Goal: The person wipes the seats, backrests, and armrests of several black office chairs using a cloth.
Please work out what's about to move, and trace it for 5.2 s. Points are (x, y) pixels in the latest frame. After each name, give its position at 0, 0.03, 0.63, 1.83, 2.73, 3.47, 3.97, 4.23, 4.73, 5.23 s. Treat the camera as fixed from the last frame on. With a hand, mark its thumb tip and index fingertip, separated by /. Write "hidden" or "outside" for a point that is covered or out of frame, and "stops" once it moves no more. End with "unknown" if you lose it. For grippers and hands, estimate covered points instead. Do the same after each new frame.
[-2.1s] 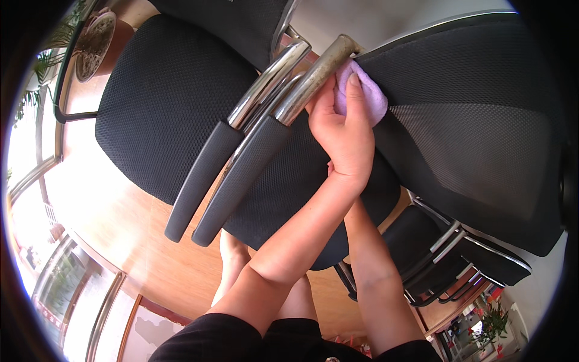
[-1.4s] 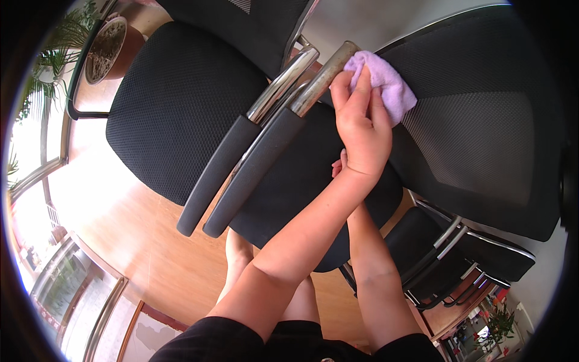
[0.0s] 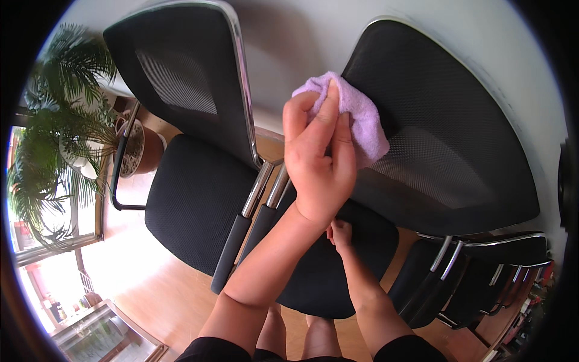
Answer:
purple cleaning cloth: (348, 116) (352, 110) (486, 119) (393, 255) (405, 235) (419, 235) (398, 238) (396, 231) (398, 233) (253, 277)
left hand: (342, 113)/(341, 86) (344, 105)/(344, 77) (507, 149)/(519, 142) (383, 252)/(386, 245) (348, 254)/(336, 261) (347, 254)/(336, 261) (346, 253)/(334, 260) (348, 255)/(336, 261) (352, 254)/(339, 263) (281, 319)/(281, 317)
right hand: (331, 214)/(327, 230) (330, 213)/(327, 230) (321, 212)/(316, 228) (385, 261)/(395, 247) (410, 229)/(415, 225) (421, 229)/(425, 223) (400, 232)/(402, 228) (392, 232)/(398, 232) (392, 237)/(405, 233) (259, 279)/(254, 270)

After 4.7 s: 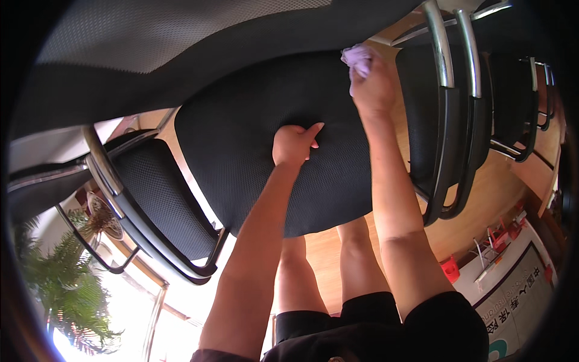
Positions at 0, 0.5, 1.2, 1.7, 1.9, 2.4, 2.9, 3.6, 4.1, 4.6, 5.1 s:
purple cleaning cloth: (357, 60) (234, 236) (118, 171) (199, 255) (182, 264) (155, 232) (163, 230) (96, 253) (128, 270) (71, 223) (66, 231)
left hand: (319, 127)/(310, 149) (289, 263)/(287, 262) (185, 246)/(195, 241) (184, 235)/(192, 228) (184, 235)/(193, 228) (119, 250)/(109, 242) (96, 227)/(104, 233) (92, 267)/(92, 256) (96, 270)/(96, 257) (94, 242)/(104, 242) (98, 240)/(106, 243)
right hand: (354, 70)/(367, 53) (241, 233)/(230, 228) (136, 183)/(112, 171) (217, 264)/(196, 255) (189, 265)/(169, 258) (166, 237)/(144, 232) (175, 236)/(153, 228) (98, 247)/(80, 244) (140, 282)/(135, 278) (79, 234)/(70, 231) (67, 230)/(60, 225)

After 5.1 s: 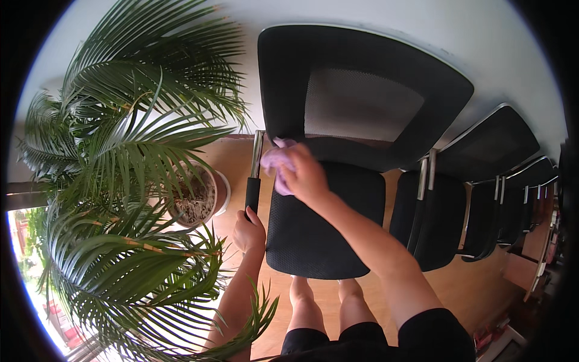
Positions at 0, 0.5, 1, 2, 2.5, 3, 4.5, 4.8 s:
purple cleaning cloth: (280, 165) (320, 23) (446, 79) (280, 90) (280, 67) (384, 62) (371, 203) (296, 195)
left hand: (248, 209)/(248, 219) (248, 208)/(249, 219) (247, 207)/(247, 217) (247, 216)/(249, 225) (248, 214)/(249, 223) (238, 214)/(238, 223) (330, 220)/(330, 207) (299, 193)/(300, 188)
right hand: (282, 167)/(281, 152) (280, 39)/(280, 36) (429, 66)/(436, 59) (248, 113)/(245, 111) (280, 84)/(271, 60) (401, 61)/(398, 47) (365, 205)/(368, 189) (350, 195)/(347, 191)

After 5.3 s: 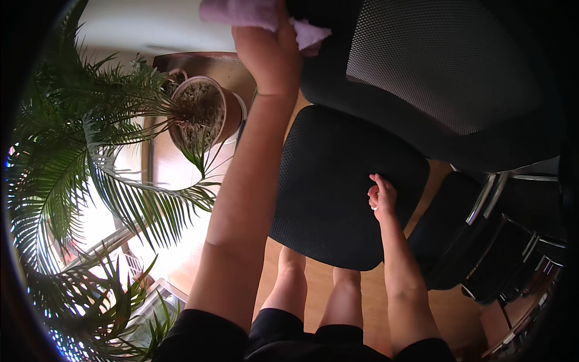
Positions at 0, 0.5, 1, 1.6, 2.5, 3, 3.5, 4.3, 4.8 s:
purple cleaning cloth: (264, 20) (320, 125) (303, 91) (323, 113) (463, 172) (444, 167) (428, 167) (290, 202) (434, 196)
left hand: (289, 14)/(274, 12) (310, 126)/(312, 113) (294, 77)/(297, 66) (320, 113)/(315, 102) (372, 186)/(360, 196) (368, 187)/(356, 196) (371, 184)/(360, 194) (270, 240)/(275, 233) (274, 248)/(282, 244)
right hand: (376, 174)/(370, 176) (381, 174)/(373, 177) (381, 176)/(373, 180) (379, 175)/(372, 179) (469, 179)/(464, 172) (442, 161)/(449, 155) (424, 165)/(435, 166) (294, 219)/(295, 215) (413, 205)/(422, 196)

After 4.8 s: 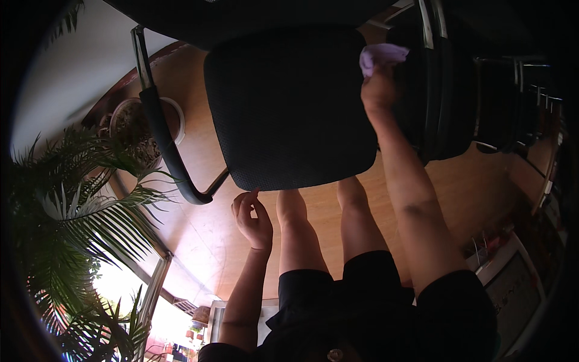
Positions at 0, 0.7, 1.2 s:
purple cleaning cloth: (380, 59) (329, 99) (437, 89)
left hand: (254, 200)/(258, 191) (315, 183)/(322, 169) (379, 167)/(389, 143)
right hand: (365, 79)/(368, 66) (324, 116)/(323, 108) (440, 98)/(440, 71)

